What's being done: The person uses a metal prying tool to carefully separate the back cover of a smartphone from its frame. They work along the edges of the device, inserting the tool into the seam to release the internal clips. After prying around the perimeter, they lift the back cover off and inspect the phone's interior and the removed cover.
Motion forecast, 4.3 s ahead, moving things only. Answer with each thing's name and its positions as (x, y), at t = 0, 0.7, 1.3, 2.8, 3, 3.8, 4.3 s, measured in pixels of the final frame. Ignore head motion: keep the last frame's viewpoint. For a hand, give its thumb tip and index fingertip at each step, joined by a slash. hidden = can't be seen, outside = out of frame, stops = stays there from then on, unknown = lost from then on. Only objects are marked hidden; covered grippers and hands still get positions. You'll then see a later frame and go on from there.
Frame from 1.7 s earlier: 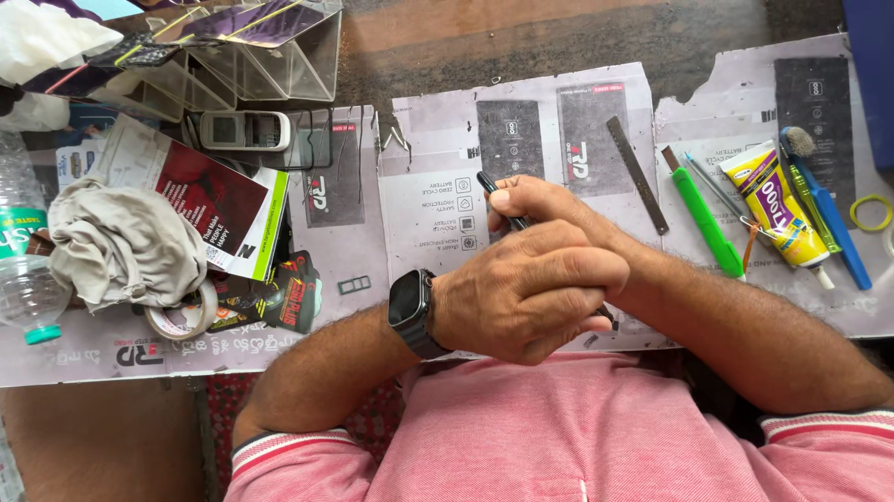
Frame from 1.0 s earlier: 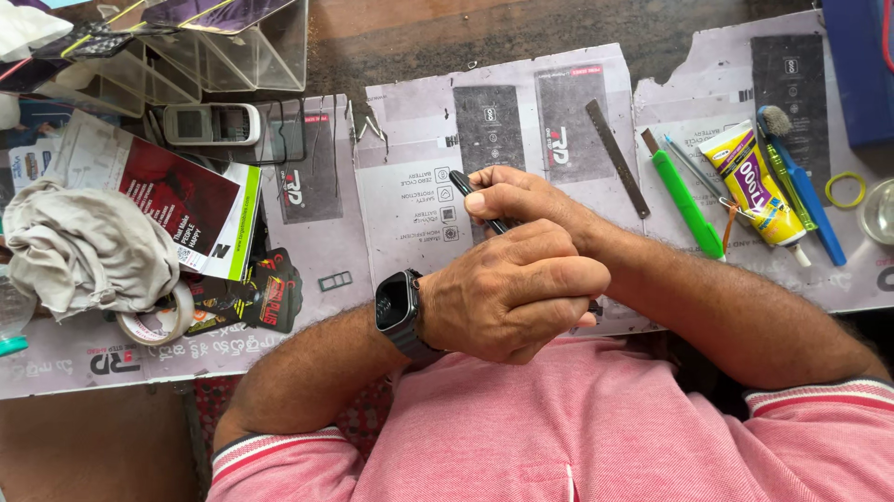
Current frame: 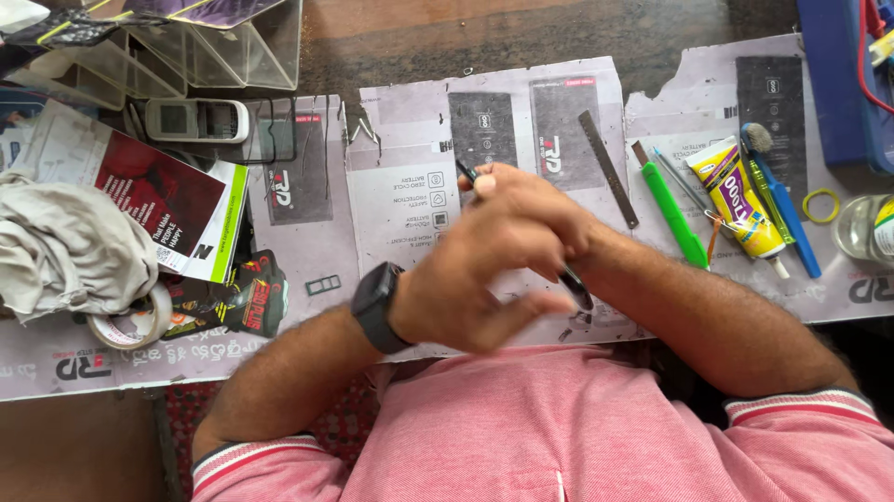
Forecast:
black smartphone: (538, 244) (533, 229) (532, 228) (496, 256) (495, 255) (494, 255) (500, 248)
left hand: (558, 298)/(540, 264) (310, 80)/(339, 96) (324, 81)/(336, 107) (367, 88)/(359, 106) (423, 120)/(399, 120) (456, 141)/(417, 138) (277, 209)/(274, 202)
right hand: (475, 184)/(462, 193) (488, 173)/(464, 182) (489, 174)/(464, 180) (456, 253)/(461, 175) (455, 255)/(458, 175) (451, 255)/(457, 175) (457, 247)/(466, 174)

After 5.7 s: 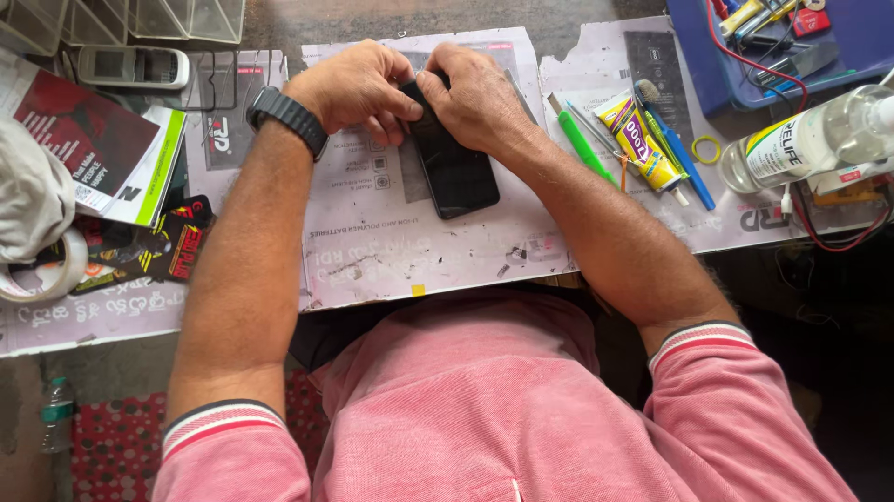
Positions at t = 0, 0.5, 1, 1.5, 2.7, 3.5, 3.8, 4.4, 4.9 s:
black smartphone: (451, 151) (448, 152) (435, 143) (441, 148) (446, 143) stops
flat metal prying blade: (518, 95) (518, 95) (518, 95) (518, 95) (518, 95) (531, 104) (527, 113) (512, 67) (487, 51)
left hand: (416, 111)/(418, 103) (413, 112)/(417, 103) (398, 107)/(412, 107) (394, 108)/(420, 105) (424, 98)/(425, 92) (427, 96)/(431, 89) (427, 99)/(430, 90) (426, 93)/(437, 92) (402, 89)/(430, 89)

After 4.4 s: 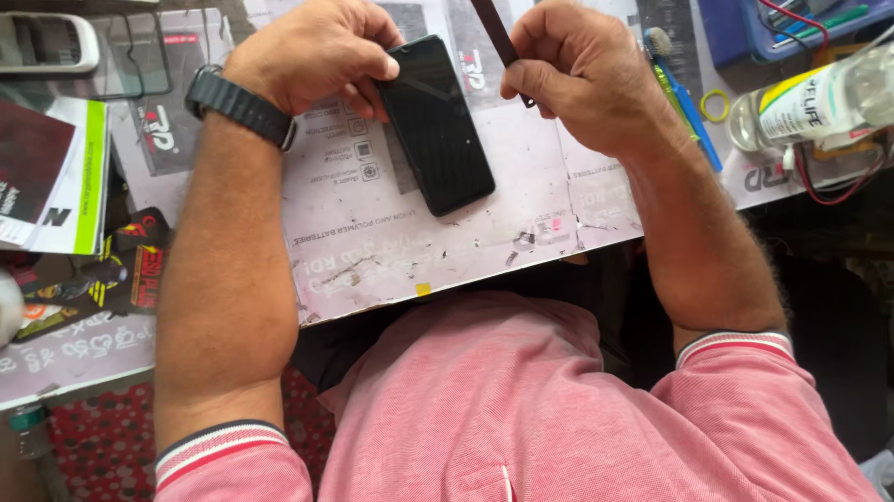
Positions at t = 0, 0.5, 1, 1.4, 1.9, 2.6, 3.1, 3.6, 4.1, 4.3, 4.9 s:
black smartphone: (436, 127) (431, 129) (428, 132) (431, 139) (434, 132) (422, 132) (422, 122) (423, 116) (422, 114) (426, 110) (437, 123)
flat metal prying blade: (497, 33) (469, 13) outside (503, 18) (497, 39) (511, 24) (483, 37) (481, 60) (510, 65) (504, 50) (510, 35)
left hand: (394, 69)/(407, 65) (365, 67)/(399, 63) (372, 68)/(397, 67) (377, 84)/(397, 78) (379, 75)/(402, 63) (375, 65)/(402, 40) (375, 49)/(393, 35) (393, 77)/(391, 47) (394, 71)/(396, 43) (396, 81)/(400, 47) (402, 82)/(410, 56)
right hand: (511, 74)/(516, 61) (463, 32)/(463, 11) (457, 25)/(458, 2) outside/(486, 6) outside/(478, 10) (452, 51)/(446, 25) (432, 105)/(420, 47) (432, 117)/(423, 76) outside/(471, 43) outside/(462, 41) (461, 47)/(461, 34)

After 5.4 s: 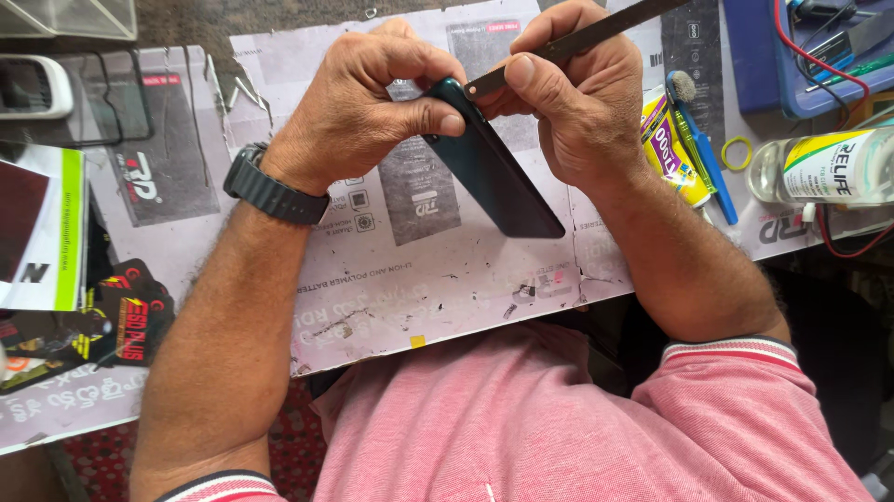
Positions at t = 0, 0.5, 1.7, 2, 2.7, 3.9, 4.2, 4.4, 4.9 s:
black smartphone: (492, 160) (485, 129) (480, 148) (483, 148) (480, 141) (468, 118) (458, 109) (452, 101) (443, 76)
flat metal prying blade: (578, 40) (563, 40) (564, 40) (557, 47) (585, 48) (604, 55) (591, 57) (568, 57) (544, 69)
left hand: (461, 130)/(462, 95) (439, 55)/(456, 43) (454, 88)/(460, 54) (461, 85)/(473, 50) (472, 82)/(467, 45) (456, 59)/(448, 25) (436, 46)/(433, 18) (427, 36)/(419, 7) (426, 26)/outside
right hand: (525, 63)/(530, 47) (554, 32)/(539, 47) (545, 46)/(520, 77) (551, 43)/(523, 73) (535, 66)/(531, 70) (528, 81)/(521, 82) (562, 62)/(517, 101) (528, 75)/(494, 83) (465, 126)/(470, 84)

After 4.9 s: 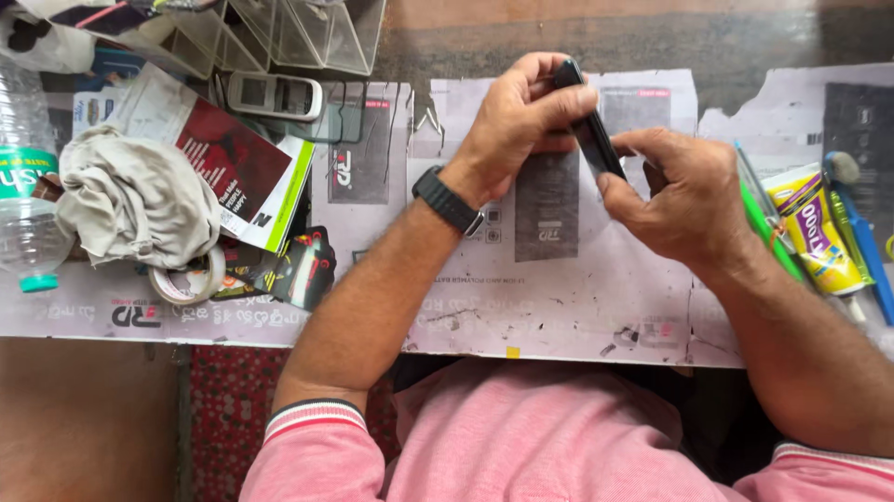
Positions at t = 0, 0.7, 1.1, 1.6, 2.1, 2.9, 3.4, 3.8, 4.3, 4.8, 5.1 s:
black smartphone: (594, 137) (604, 152) (602, 143) (588, 124) (580, 114) (588, 116) stops
flat metal prying blade: (688, 138) (658, 149) (662, 139) (737, 116) (749, 146) (734, 166) (723, 178) stops
left hand: (590, 98)/(580, 67) (614, 146)/(592, 44) (613, 144)/(598, 31) (595, 116)/(568, 33) (581, 96)/(555, 33) (601, 121)/(560, 30) (601, 127)/(564, 44) (602, 125)/(560, 33) (602, 125)/(559, 35) stops
right hand: (605, 178)/(616, 145) (605, 170)/(612, 148) (611, 168)/(608, 135) (701, 118)/(647, 139) (662, 155)/(673, 134) (644, 162)/(655, 154) (641, 161)/(656, 158) (639, 163)/(659, 160) (640, 164)/(656, 163) (642, 161)/(659, 160) (643, 160)/(662, 159)

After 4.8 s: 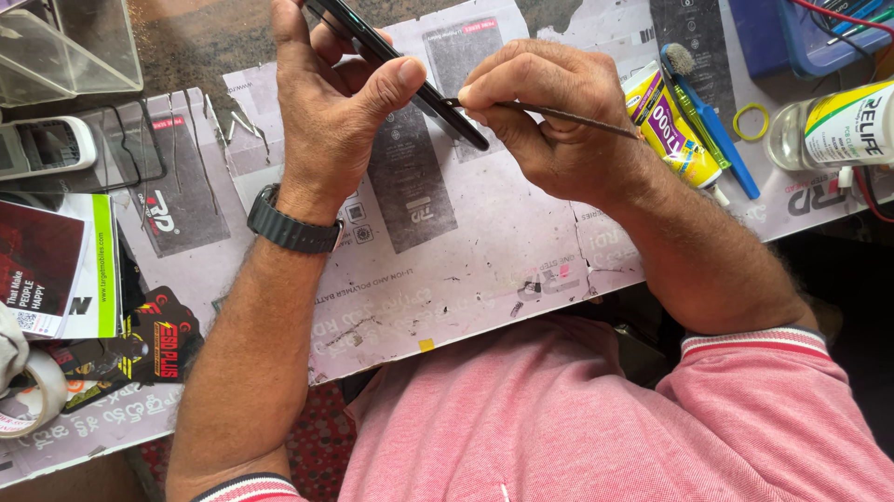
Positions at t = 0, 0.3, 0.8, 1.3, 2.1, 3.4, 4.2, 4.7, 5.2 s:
flat metal prying blade: (545, 113) (546, 111) (554, 87) (557, 107) (564, 112) (551, 118) (558, 110) (569, 93) (566, 100)
left hand: (412, 74)/outside (411, 74)/outside (416, 75)/outside (415, 67)/outside (407, 56)/outside (398, 61)/outside (400, 63)/outside (404, 55)/outside (430, 81)/outside
right hand: (465, 110)/(480, 106) (466, 109)/(483, 103) (472, 100)/(484, 92) (471, 105)/(486, 93) (483, 104)/(495, 99) (472, 118)/(486, 116) (478, 117)/(495, 108) (483, 105)/(497, 91) (485, 103)/(502, 94)

